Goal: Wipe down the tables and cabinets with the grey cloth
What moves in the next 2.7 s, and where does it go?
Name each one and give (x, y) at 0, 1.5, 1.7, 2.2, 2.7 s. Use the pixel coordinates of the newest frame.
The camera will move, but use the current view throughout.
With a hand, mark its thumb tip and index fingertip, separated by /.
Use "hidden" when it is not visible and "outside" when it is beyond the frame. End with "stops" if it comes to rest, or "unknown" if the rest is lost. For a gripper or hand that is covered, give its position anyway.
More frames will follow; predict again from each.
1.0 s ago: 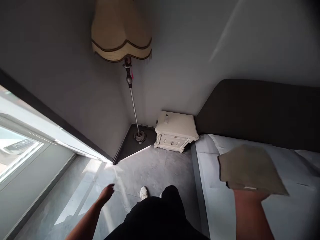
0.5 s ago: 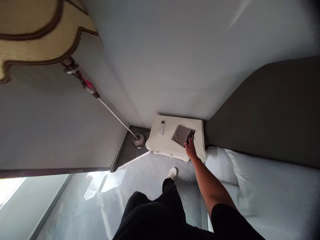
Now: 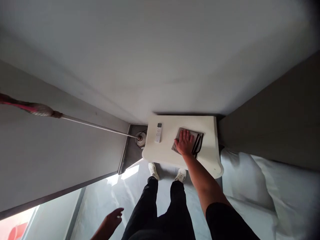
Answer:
grey cloth: (189, 142) (181, 123) (156, 125) (203, 128) (179, 127)
white remote control: (158, 133) (121, 184) (116, 194) (121, 188) (116, 191)
right hand: (178, 139)/(183, 131) (170, 121)/(178, 115) (147, 126)/(149, 119) (194, 123)/(203, 118) (171, 126)/(176, 120)

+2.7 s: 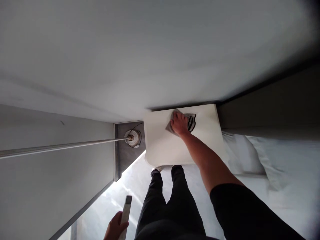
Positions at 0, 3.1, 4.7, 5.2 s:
grey cloth: (181, 123) (198, 116) (174, 156) (184, 116)
white remote control: (126, 217) (130, 211) (118, 215) (122, 216)
left hand: (127, 225)/(125, 222) (131, 219)/(129, 215) (121, 219)/(119, 216) (125, 221)/(123, 217)
right hand: (173, 123)/(176, 115) (189, 113)/(196, 106) (164, 157)/(166, 148) (174, 117)/(176, 108)

